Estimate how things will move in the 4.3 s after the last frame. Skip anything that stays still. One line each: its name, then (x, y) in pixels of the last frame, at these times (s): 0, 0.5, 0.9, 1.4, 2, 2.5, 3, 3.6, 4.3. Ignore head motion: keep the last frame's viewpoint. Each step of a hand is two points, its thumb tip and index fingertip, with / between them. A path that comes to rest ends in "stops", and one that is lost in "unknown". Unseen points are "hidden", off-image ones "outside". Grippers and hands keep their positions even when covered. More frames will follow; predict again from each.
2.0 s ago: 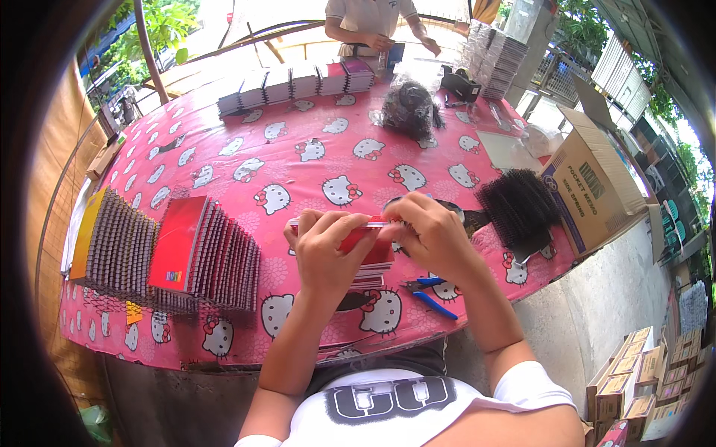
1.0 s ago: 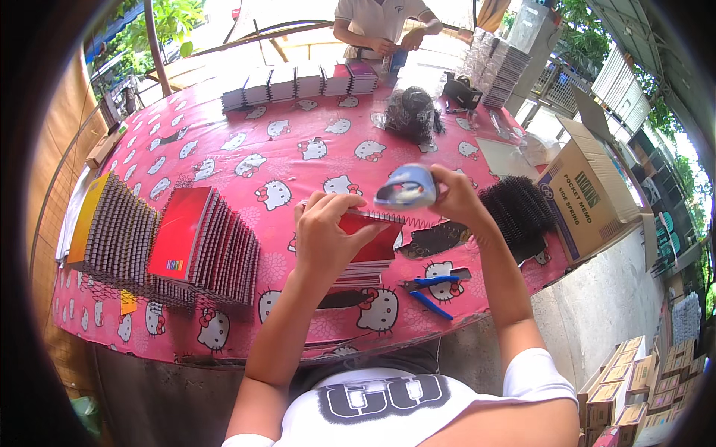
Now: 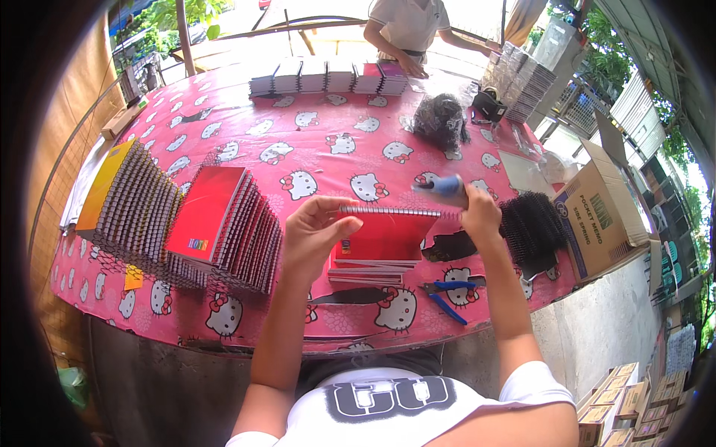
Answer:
blue slide sandal: (443, 188) (446, 213) stops
blue-handled cutting pliers: (444, 295) (442, 285) (412, 276) (421, 290) (438, 298) stops
red notebook: (384, 234) (366, 226) (370, 228) (364, 224) (205, 157) (203, 215) stops
red notebook: hidden (388, 240) (388, 240) (388, 240) (388, 240) (388, 240) (388, 240) (375, 232) (370, 235)
left hand: (350, 217)/(343, 199) (386, 259)/(379, 248) (379, 259)/(380, 251) (368, 253)/(368, 249) (130, 281)/(133, 234) (159, 243)/(166, 219) (144, 260)/(148, 224) (354, 231)/(320, 187) (396, 229)/(388, 220)
right hand: (458, 209)/(462, 189) (432, 303)/(442, 276) (406, 292)/(412, 266) (418, 303)/(420, 282) (259, 132)/(262, 111) (235, 167)/(235, 157) (263, 180)/(277, 145) (394, 228)/(413, 217) (495, 223)/(502, 219)

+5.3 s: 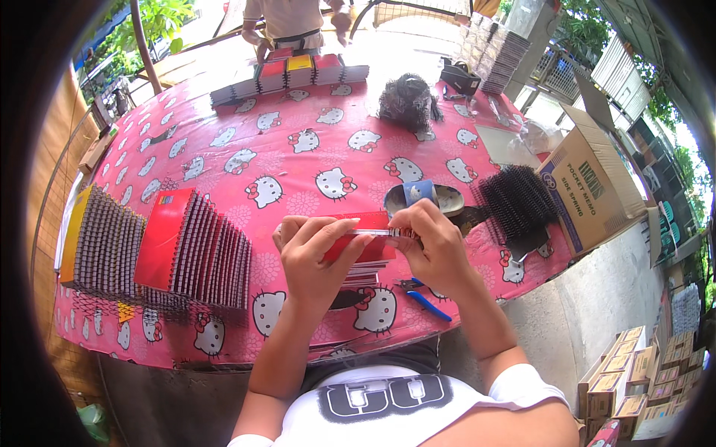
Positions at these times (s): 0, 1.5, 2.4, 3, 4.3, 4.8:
blue slide sandal: (424, 198) (381, 183) (431, 188) (432, 214) stops
blue-handled cutting pliers: (422, 296) (422, 296) (422, 296) (397, 298) (402, 293) (402, 293)
red notebook: (352, 242) (352, 235) (359, 236) (341, 236) (161, 236) (161, 236)
black spiral binding coil: (403, 235) (361, 218) (365, 212) (362, 232) (181, 237) (181, 237)
left hand: (365, 237)/(354, 223) (338, 225)/(314, 195) (319, 231)/(308, 216) (354, 275)/(346, 266) (130, 257)/(126, 250) (342, 212)/(341, 183)
right hand: (389, 237)/(393, 228) (406, 195)/(404, 176) (448, 206)/(455, 180) (400, 309)/(402, 275) (432, 262)/(442, 240) (482, 220)/(489, 216)

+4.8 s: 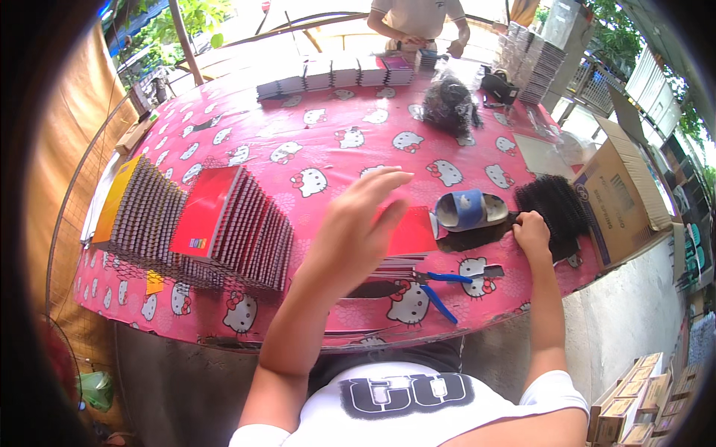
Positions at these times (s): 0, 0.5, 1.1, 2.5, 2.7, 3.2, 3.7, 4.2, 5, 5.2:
blue slide sandal: (471, 209) (471, 209) (471, 209) (468, 203) (500, 173) (489, 166) (462, 164) (481, 213) stops
blue-handled cutting pliers: (436, 287) (436, 287) (436, 287) (436, 287) (436, 287) (436, 287) (436, 287) (432, 291) (433, 295) (444, 300)
red notebook: (408, 231) (393, 226) (394, 221) (408, 226) (410, 224) (409, 224) (392, 229) (380, 223) (375, 216) (379, 229)
black spiral binding coil: hidden (472, 226) (441, 213) (440, 216) (433, 214) (424, 208) (408, 211) (407, 221) (390, 212) hidden
left hand: (387, 200)/(387, 174) (393, 212)/(394, 207) (411, 208)/(401, 199) (422, 221)/(413, 199) (423, 223)/(410, 200) (400, 211)/(388, 183) (364, 209)/(359, 190) (398, 253)/(395, 251) (376, 250)/(372, 242) (373, 255)/(367, 242)
right hand: (515, 225)/(522, 221) (480, 231)/(479, 216) (440, 214)/(438, 203) (482, 225)/(489, 199) (488, 193)/(491, 173) (462, 190)/(460, 173) (479, 181)/(483, 160) (426, 303)/(436, 272) (427, 305)/(434, 271) (400, 260)/(388, 220)

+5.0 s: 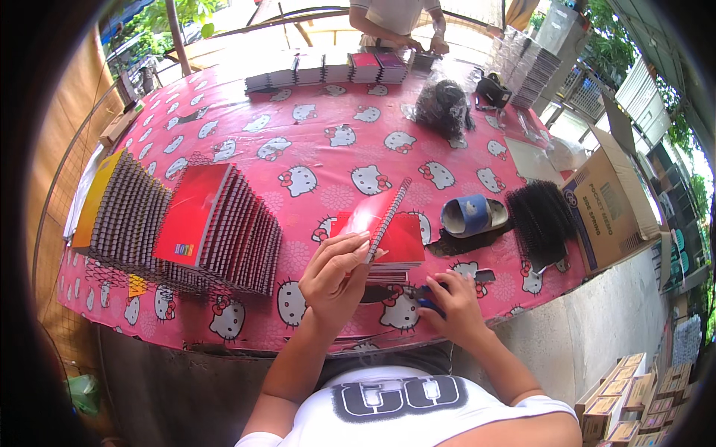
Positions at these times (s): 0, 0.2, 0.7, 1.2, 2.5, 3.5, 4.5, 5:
blue slide sandal: (473, 215) (473, 215) (473, 215) (473, 215) (473, 215) (473, 215) (484, 184) (440, 190)
red notebook: (374, 221) (380, 236) (196, 215) (193, 208) stops
black spiral binding coil: hidden hidden hidden hidden (508, 218) (442, 230) (415, 223) (411, 217)
left hand: (373, 256)/(370, 248) (372, 262)/(368, 250) (134, 249)/(157, 221) (188, 368)/(156, 321) (408, 225)/(400, 212) (410, 229)/(402, 218) (407, 229)/(391, 213) (405, 224)/(392, 201)
right hand: (419, 310)/(427, 276) (398, 267)/(389, 227) (207, 182)/(225, 152) (417, 222)/(440, 196) (506, 216)/(513, 209) (436, 231)/(438, 218) (458, 206)/(464, 172) (461, 208)/(452, 170)

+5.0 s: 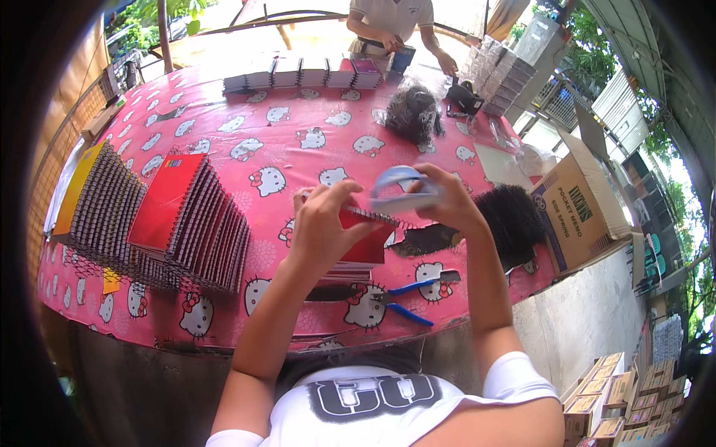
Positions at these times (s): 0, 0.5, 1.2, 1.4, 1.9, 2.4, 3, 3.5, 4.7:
blue slide sandal: (403, 190) (373, 171) (419, 215) stops
blue-handled cutting pliers: (405, 299) (405, 299) (405, 299) (405, 299) (370, 278) (414, 285) (411, 296) stops
red notebook: (362, 234) (353, 231) (353, 222) (332, 201) (340, 226) (153, 165) (162, 196) stops
black spiral binding coil: (374, 216) (365, 208) (354, 199) (340, 190) (357, 223) (120, 147) hidden hidden hidden
left hand: (368, 223)/(355, 200) (321, 214)/(316, 186) (325, 207)/(321, 198) (336, 221)/(320, 214) (348, 252)/(337, 252) (119, 205)/(120, 244) (116, 210)/(103, 192) (355, 215)/(356, 210) (347, 224)/(340, 212)
right hand: (424, 208)/(415, 171) (394, 187)/(389, 153) (403, 306)/(411, 271) (397, 317)/(407, 282) (370, 291)/(378, 261) (408, 300)/(417, 273) (473, 221)/(482, 217) (455, 216)/(457, 208) (368, 223)/(369, 215)

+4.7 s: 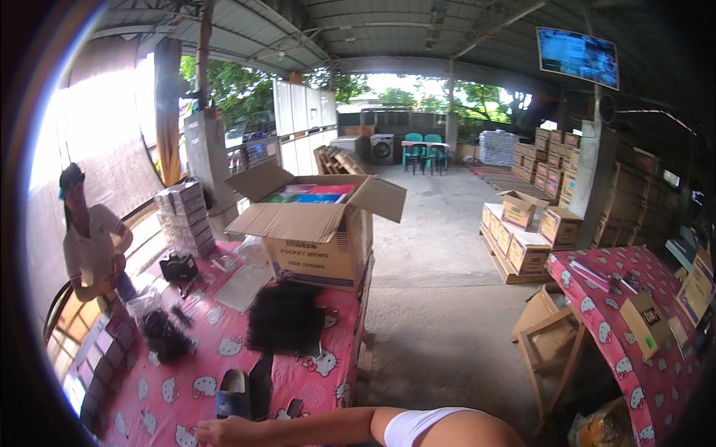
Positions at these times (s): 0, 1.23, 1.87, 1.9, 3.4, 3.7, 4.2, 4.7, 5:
blue slide sandal: (233, 397) (188, 396) (188, 420) (187, 414) (231, 411) stops
blue-handled cutting pliers: (300, 442) (300, 442) (300, 442) (300, 442) outside outside outside outside outside
right hand: (216, 446)/(211, 442) (215, 411)/(194, 393) (205, 411)/(185, 403) (206, 416)/(185, 408) outside outside outside unknown

